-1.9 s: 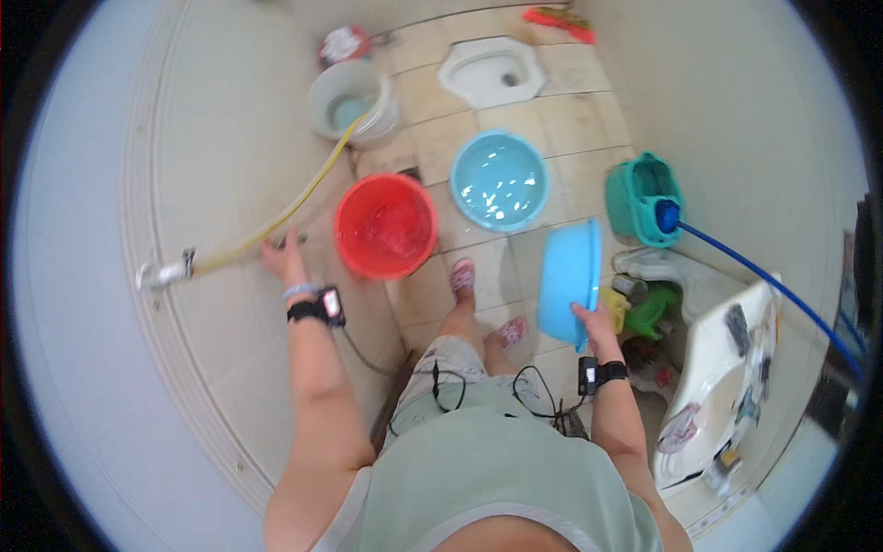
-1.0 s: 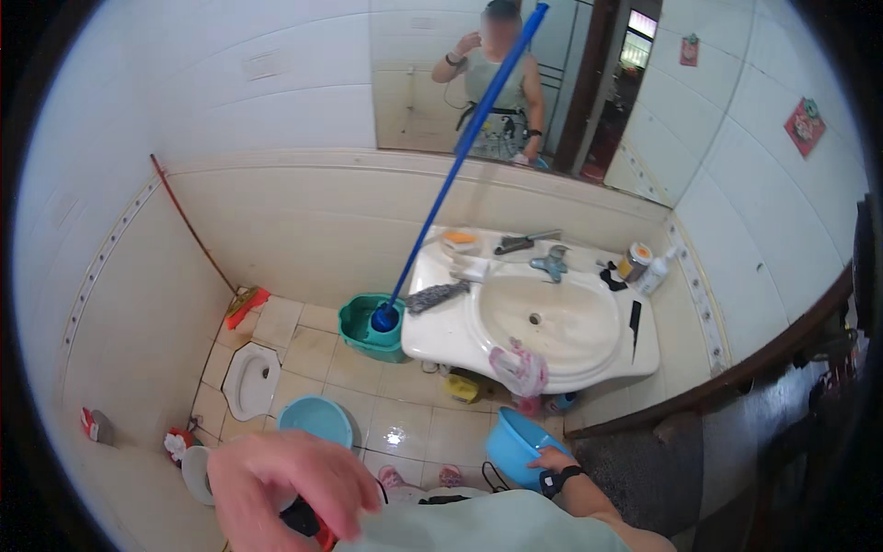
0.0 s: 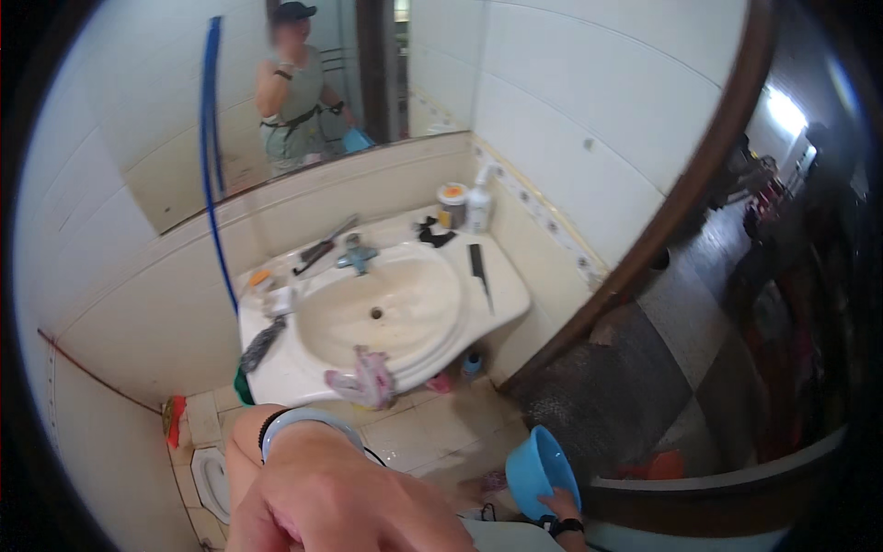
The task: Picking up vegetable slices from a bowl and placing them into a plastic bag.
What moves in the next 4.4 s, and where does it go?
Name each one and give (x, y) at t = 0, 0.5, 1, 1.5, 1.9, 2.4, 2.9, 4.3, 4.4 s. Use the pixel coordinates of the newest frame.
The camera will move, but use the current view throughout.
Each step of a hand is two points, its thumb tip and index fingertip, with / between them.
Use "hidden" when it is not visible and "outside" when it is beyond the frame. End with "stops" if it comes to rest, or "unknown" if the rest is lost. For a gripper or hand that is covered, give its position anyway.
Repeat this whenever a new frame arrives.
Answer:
blue basin with rabbit print: (542, 473) (609, 435) (658, 434) (706, 414) (707, 375) (706, 342) (714, 404) (742, 346) (744, 343)
left hand: outside (694, 380)/(692, 364) (721, 294)/(718, 292) (703, 255)/(703, 249) (676, 149)/(675, 142) (636, 99)/(627, 93) (632, 161)/(624, 164) (695, 244)/(691, 243) (698, 243)/(694, 242)
right hand: (542, 500)/(548, 495) (600, 462)/(605, 459) (653, 455)/(655, 456) (718, 409)/(715, 412) (721, 322)/(717, 325) (718, 348)/(712, 352) (703, 406)/(702, 408) (740, 352)/(741, 355) (743, 349)/(743, 351)

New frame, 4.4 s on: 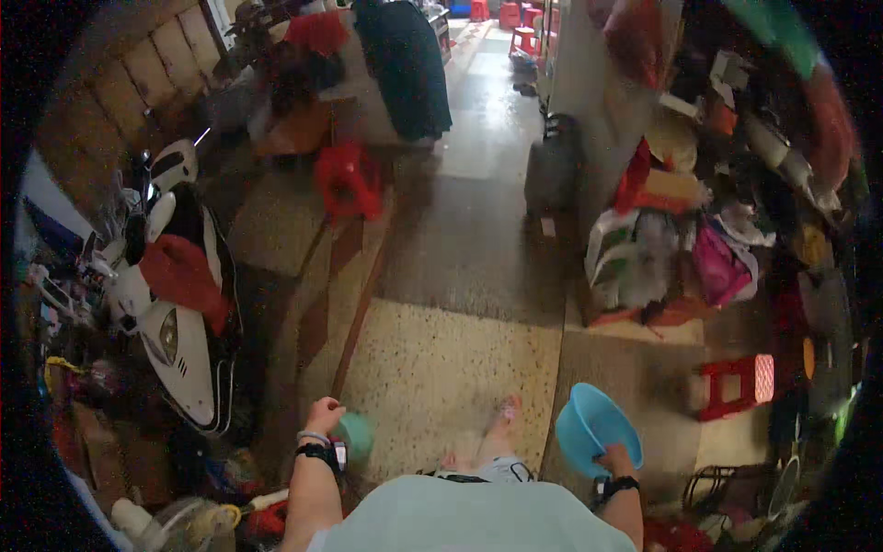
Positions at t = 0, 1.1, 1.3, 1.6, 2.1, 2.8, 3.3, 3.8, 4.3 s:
blue basin with rabbit print: (597, 431) (509, 149) (503, 112) (488, 78) (497, 63) (493, 42) (499, 33) (485, 23) (487, 18)
left hand: (340, 415)/(333, 412) (366, 171)/(359, 173) (400, 130)/(395, 129) (384, 99)/(379, 97) (442, 42)/(440, 41) (430, 31)/(427, 31) (442, 20)/(440, 19) (428, 19)/(426, 19) (450, 9)/(449, 8)
right hand: (593, 459)/(599, 449) (533, 171)/(534, 170) (519, 129)/(519, 129) (503, 89)/(501, 91) (505, 70)/(504, 69) (501, 43)/(499, 43) (503, 34)/(502, 34) (490, 24)/(490, 25) (489, 18)/(489, 19)

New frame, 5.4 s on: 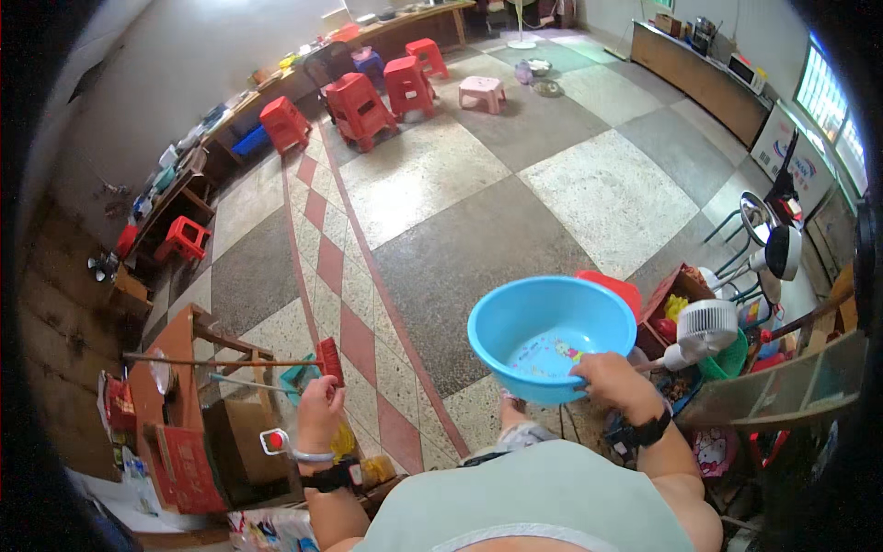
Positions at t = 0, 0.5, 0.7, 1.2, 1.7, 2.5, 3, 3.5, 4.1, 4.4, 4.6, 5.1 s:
blue basin with rabbit print: (550, 337) (506, 203) (526, 184) (540, 135) (533, 117) (546, 77) (542, 67) (544, 67) (526, 38) (506, 24) (494, 20) (465, 17)
left hand: (340, 394)/(333, 383) (293, 340)/(287, 342) (311, 230)/(306, 231) (357, 142)/(354, 143) (379, 97)/(376, 97) (425, 59)/(423, 60) (438, 40)/(436, 40) (450, 38)/(447, 39) (473, 18)/(470, 18) (473, 17)/(471, 18) (471, 19)/(469, 20) (458, 17)/(456, 23)
right hand: (585, 386)/(578, 378) (525, 223)/(520, 218) (535, 199)/(535, 195) (536, 143)/(543, 142) (534, 115)/(546, 120) (548, 77)/(552, 81) (540, 65)/(548, 69) (542, 65)/(548, 69) (527, 39)/(528, 41) (512, 26)/(512, 27) (504, 22)/(503, 23) (477, 17)/(475, 18)

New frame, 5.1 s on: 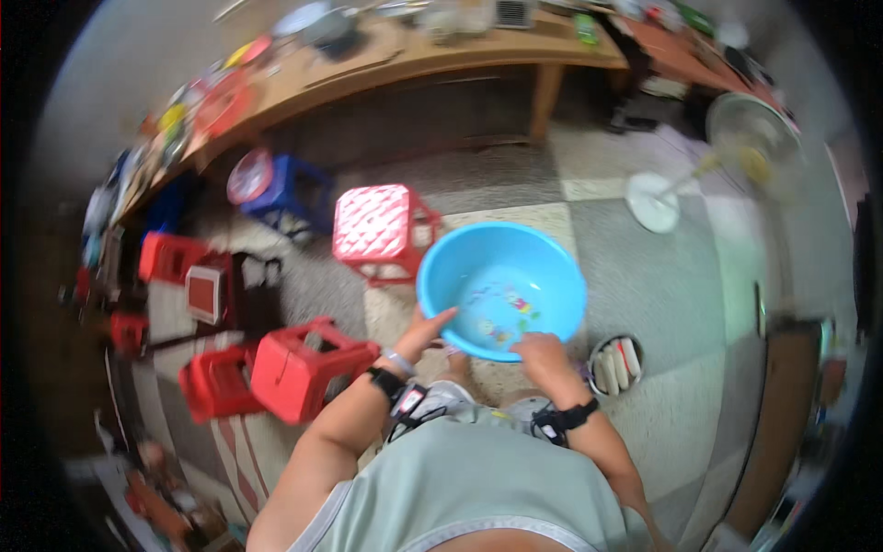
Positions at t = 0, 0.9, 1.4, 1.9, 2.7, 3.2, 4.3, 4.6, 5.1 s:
blue basin with rabbit print: (501, 291) (586, 241) (578, 258) (577, 250) (589, 250) stops
left hand: (457, 313)/(450, 305) (560, 250)/(549, 239) (555, 267)/(543, 254) (556, 260)/(543, 247) (566, 259)/(556, 245) (568, 264)/(556, 248) (563, 262)/(554, 244) stops
right hand: (526, 355)/(517, 356) (689, 193)/(688, 196) (697, 165)/(707, 174) (704, 169)/(710, 173) (705, 170)/(712, 171) (703, 165)/(713, 168) (714, 178)/(719, 176) (713, 178)/(717, 175) unknown

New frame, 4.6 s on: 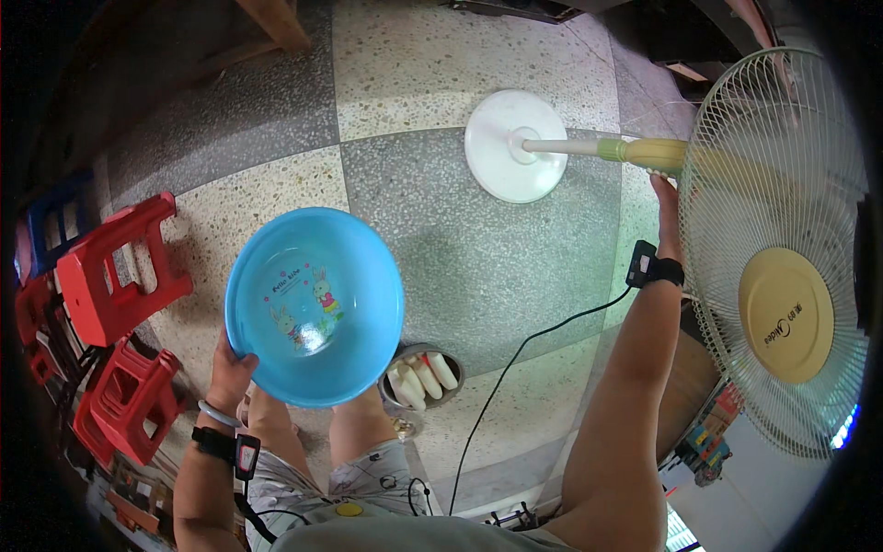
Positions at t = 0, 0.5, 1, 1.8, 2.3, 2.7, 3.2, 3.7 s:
blue basin with rabbit print: (315, 306) (314, 300) (319, 300) (317, 308) (262, 333) (156, 350) (84, 330) (83, 311)
left hand: (250, 361)/(241, 317) (250, 353)/(243, 309) (257, 352)/(247, 308) (264, 358)/(252, 324) (231, 372)/(210, 328) (153, 387)/(137, 352) (85, 389)/(85, 370) (93, 367)/(88, 361)

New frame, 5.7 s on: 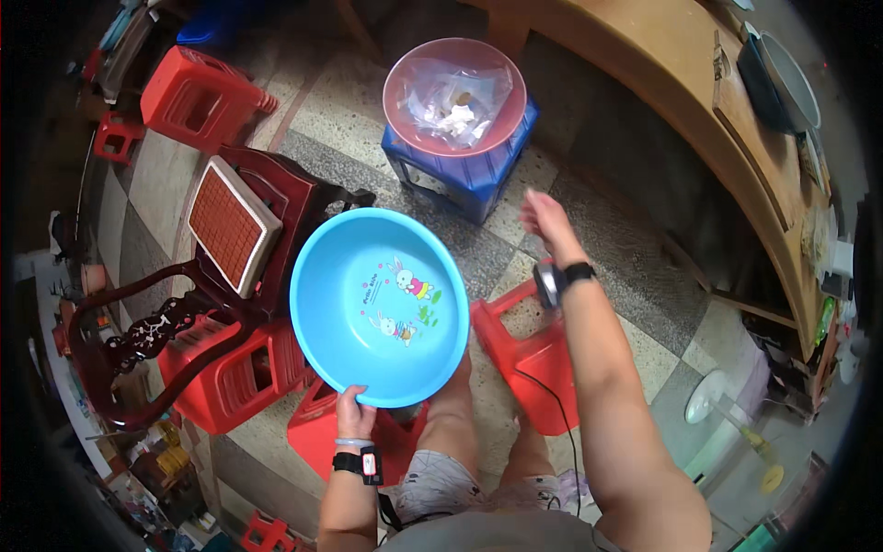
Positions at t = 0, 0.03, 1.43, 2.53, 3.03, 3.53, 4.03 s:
blue basin with rabbit print: (379, 306) (375, 307) (375, 270) (413, 248) (614, 350) (647, 420) (620, 446)
dark blue plastic stool: (462, 163) (462, 163) (547, 275) (571, 251) stops
left hand: (364, 389)/(361, 370) (362, 389)/(358, 370) (366, 363)/(367, 341) (389, 376)/(387, 346) (547, 428)/(559, 420) (620, 455)/(621, 439) (589, 475)/(592, 463)
right hand: (539, 204)/(532, 211) (531, 186)/(522, 195) (589, 239)/(570, 238) (608, 344)/(620, 337) (641, 415)/(635, 408) (619, 482)/(615, 479) (538, 535)/(538, 532)

